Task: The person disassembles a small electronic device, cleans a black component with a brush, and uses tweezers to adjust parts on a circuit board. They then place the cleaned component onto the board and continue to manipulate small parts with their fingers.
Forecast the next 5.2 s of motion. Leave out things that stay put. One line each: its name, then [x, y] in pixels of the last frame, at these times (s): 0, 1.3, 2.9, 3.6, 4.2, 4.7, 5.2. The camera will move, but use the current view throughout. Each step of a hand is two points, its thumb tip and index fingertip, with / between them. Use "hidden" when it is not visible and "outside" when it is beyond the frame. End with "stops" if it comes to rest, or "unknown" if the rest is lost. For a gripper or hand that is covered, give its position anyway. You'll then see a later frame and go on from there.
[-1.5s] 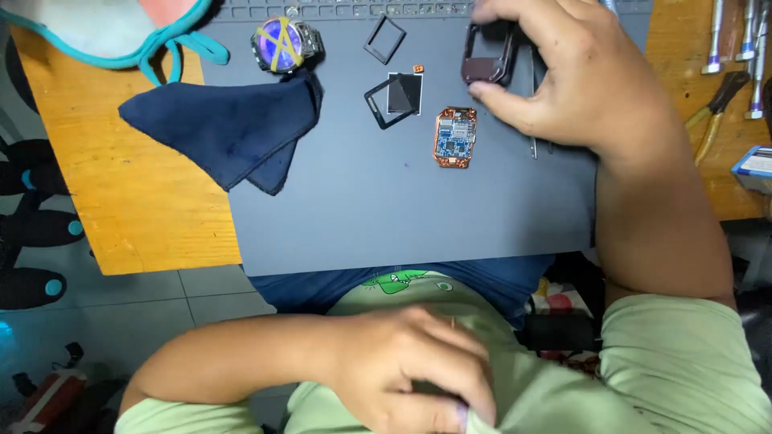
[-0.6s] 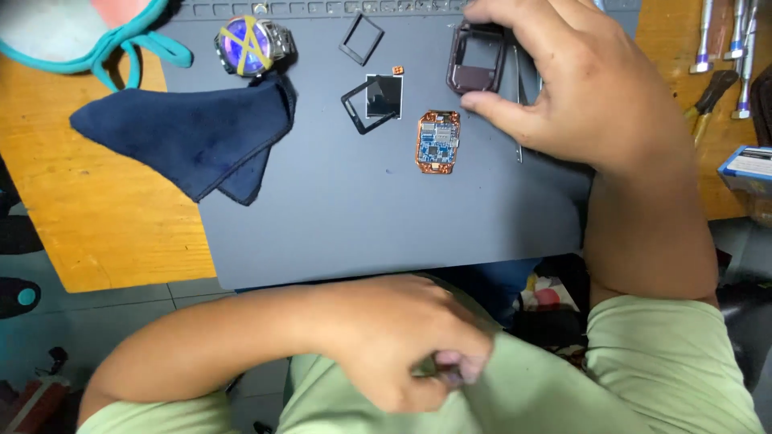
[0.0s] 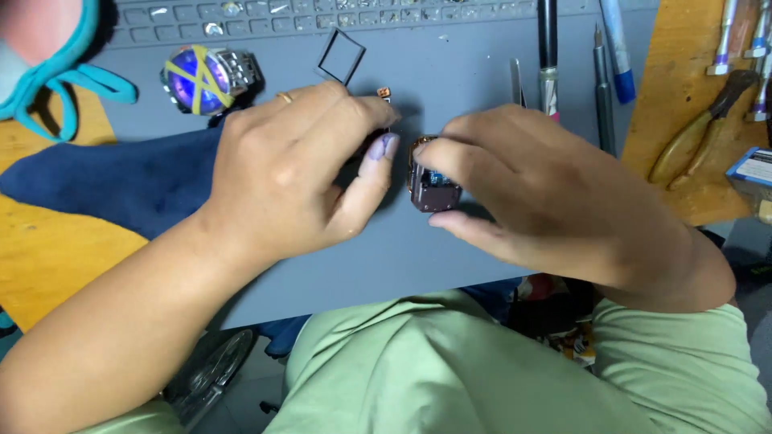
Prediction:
maroon watch case frame: [437, 176] [437, 165] [477, 67] stops
small black plastic component: hidden hidden outside [492, 76] [489, 93] [481, 89] [449, 33]
left hand: [380, 129]/[388, 118] [374, 114]/[384, 96] [376, 122]/[367, 95] [460, 94]/[470, 34] [457, 123]/[474, 50] [456, 116]/[463, 57] [435, 58]/[448, 25]
right hand: [440, 207]/[429, 161] [435, 188]/[423, 130] outside [478, 71]/[487, 59] [467, 104]/[479, 58] [475, 88]/[479, 65] [597, 10]/outside

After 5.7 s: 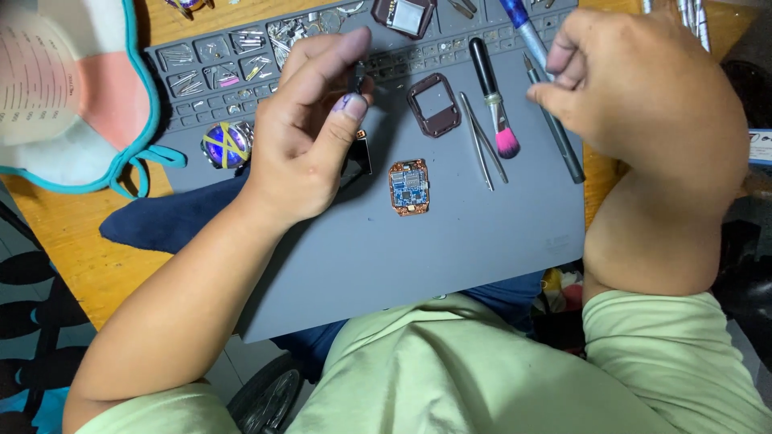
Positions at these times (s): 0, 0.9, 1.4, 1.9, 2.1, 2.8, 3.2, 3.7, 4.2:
small black plastic component: [357, 80] [356, 83] [353, 82] [356, 85] [355, 88] [361, 90] [363, 91] [381, 119] [389, 146]
dark gray precision screwdriver: [556, 123] [514, 73] [510, 34] hidden hidden hidden hidden hidden [473, 121]
left hand: [356, 97]/[362, 38] [358, 102]/[365, 51] [360, 103]/[359, 52] [361, 107]/[363, 56] [363, 109]/[366, 58] [367, 112]/[370, 61] [369, 116]/[372, 61] [382, 143]/[394, 91] [394, 165]/[406, 118]
right hand: [537, 91]/[563, 77] [529, 86]/[520, 64] [494, 9]/[514, 34] [470, 3]/outside [463, 12]/outside [465, 16]/outside [465, 21]/outside [431, 99]/[427, 91] [425, 116]/[418, 105]

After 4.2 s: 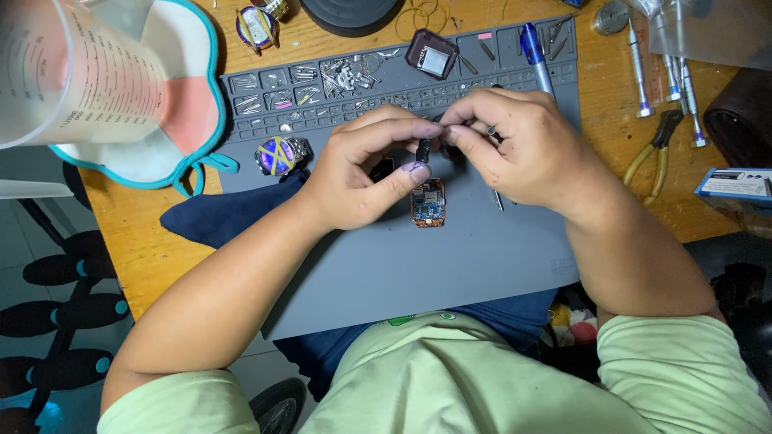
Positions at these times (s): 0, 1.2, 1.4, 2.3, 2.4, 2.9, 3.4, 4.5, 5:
small black plastic component: [422, 151] [409, 136] [415, 142] [403, 106] stops
dark gray precision screwdriver: [492, 133] [463, 130] [457, 133] [476, 113] [476, 114] [474, 114] [474, 115] [479, 116] [478, 121]
left hand: [426, 166]/[438, 129] [409, 153]/[424, 117] [417, 157]/[428, 124] [403, 128]/[397, 85] [403, 133]/[400, 93] [398, 128]/[403, 92] [398, 126]/[403, 93] stops
right hand: [451, 132]/[445, 123] [446, 131]/[446, 117] [445, 135]/[437, 118] [465, 111]/[466, 99] [464, 114]/[463, 97] [463, 115]/[462, 99] [463, 114]/[460, 102] [464, 119]/[473, 106] [460, 120]/[462, 108]

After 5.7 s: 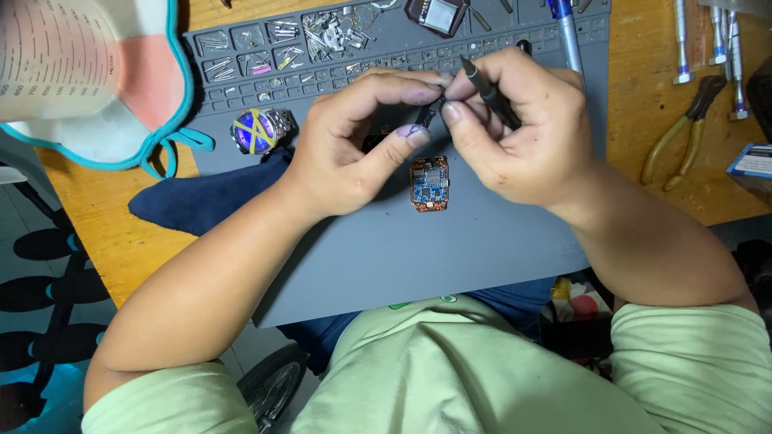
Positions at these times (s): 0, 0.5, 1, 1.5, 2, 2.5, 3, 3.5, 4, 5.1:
small black plastic component: [429, 113] [432, 118] [426, 116] [428, 119] [407, 84] [403, 75] [401, 70] [401, 69] [401, 71] [402, 63]
dark gray precision screwdriver: [498, 105] [484, 103] [482, 106] [481, 110] [518, 59] [611, 4] [531, 34] [523, 40] [519, 51] [527, 26]
left hand: [422, 131]/[430, 94] [427, 136]/[437, 101] [420, 132]/[430, 102] [418, 132]/[433, 106] [411, 109]/[390, 45] [409, 98]/[389, 21] [406, 96]/[389, 14] [407, 89]/[393, 18] stops
right hand: [449, 103]/[458, 98] [457, 104]/[465, 103] [446, 98]/[458, 101] [447, 108]/[462, 111] [507, 62]/[480, 23] [499, 21]/[481, 54] [445, 52]/[439, 40] [436, 54]/[431, 49] [429, 56]/[429, 50] [453, 41]/[450, 33]

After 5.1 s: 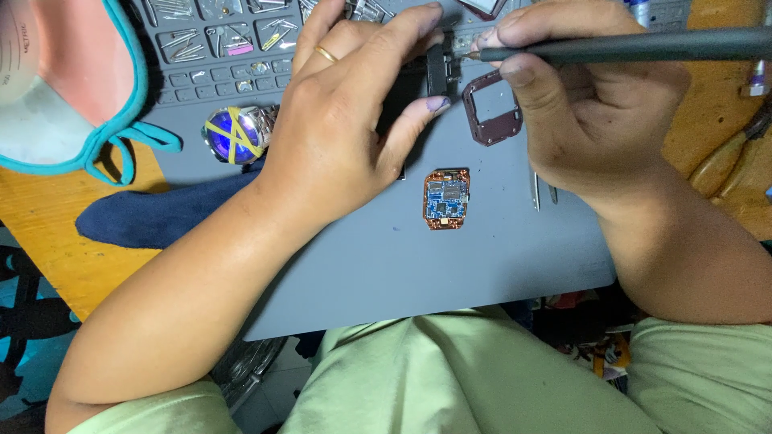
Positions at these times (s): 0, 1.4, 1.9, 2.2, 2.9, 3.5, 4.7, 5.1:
small black plastic component: [439, 71] [458, 75] [462, 84] [463, 89] [446, 62] [433, 42] [462, 94] [462, 94]
dark gray precision screwdriver: [633, 47] [668, 82] [657, 97] [654, 90] [669, 80] [659, 103] [649, 131] [643, 142]
left hand: [442, 97]/[433, 17] [458, 106]/[431, 84] [464, 115]/[439, 98] [459, 120]/[442, 111] [431, 78]/[434, 49] [406, 52]/[406, 46] [465, 126]/[450, 107] [463, 128]/[459, 104]
right hand: [520, 55]/[511, 35] [571, 76]/[578, 46] [548, 94]/[550, 64] [522, 89]/[536, 62] [579, 70]/[580, 48] [557, 97]/[563, 56] [551, 128]/[541, 100] [526, 132]/[528, 107]

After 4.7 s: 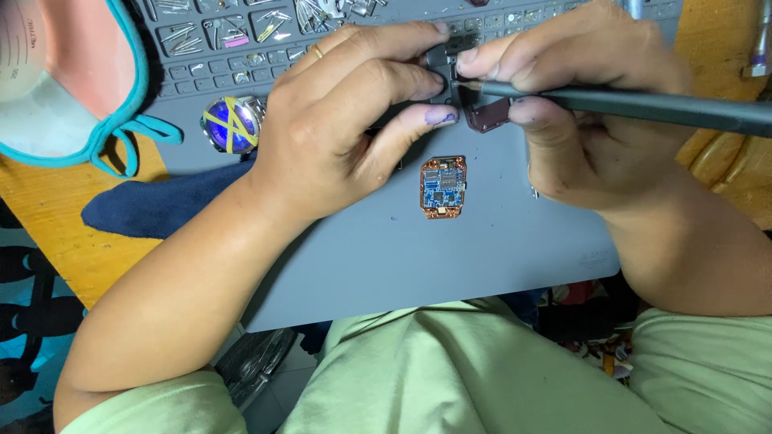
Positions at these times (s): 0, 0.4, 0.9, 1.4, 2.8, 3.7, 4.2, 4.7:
small black plastic component: [443, 75] [443, 76] [442, 75] hidden [412, 99] [431, 115] [422, 110] [431, 112]
dark gray precision screwdriver: [627, 105] [623, 117] [628, 81] [649, 85] hidden hidden [657, 317] [768, 175]
left hand: [446, 107]/[432, 89] [445, 109]/[441, 86] [445, 104]/[435, 86] [385, 47]/[385, 54] [389, 81]/[406, 90] [399, 106]/[427, 100] [390, 97]/[419, 100] [398, 103]/[430, 111]
right hand: [530, 105]/[523, 80] [508, 112]/[511, 88] [498, 91]/[523, 65] [555, 66]/[554, 38] unknown

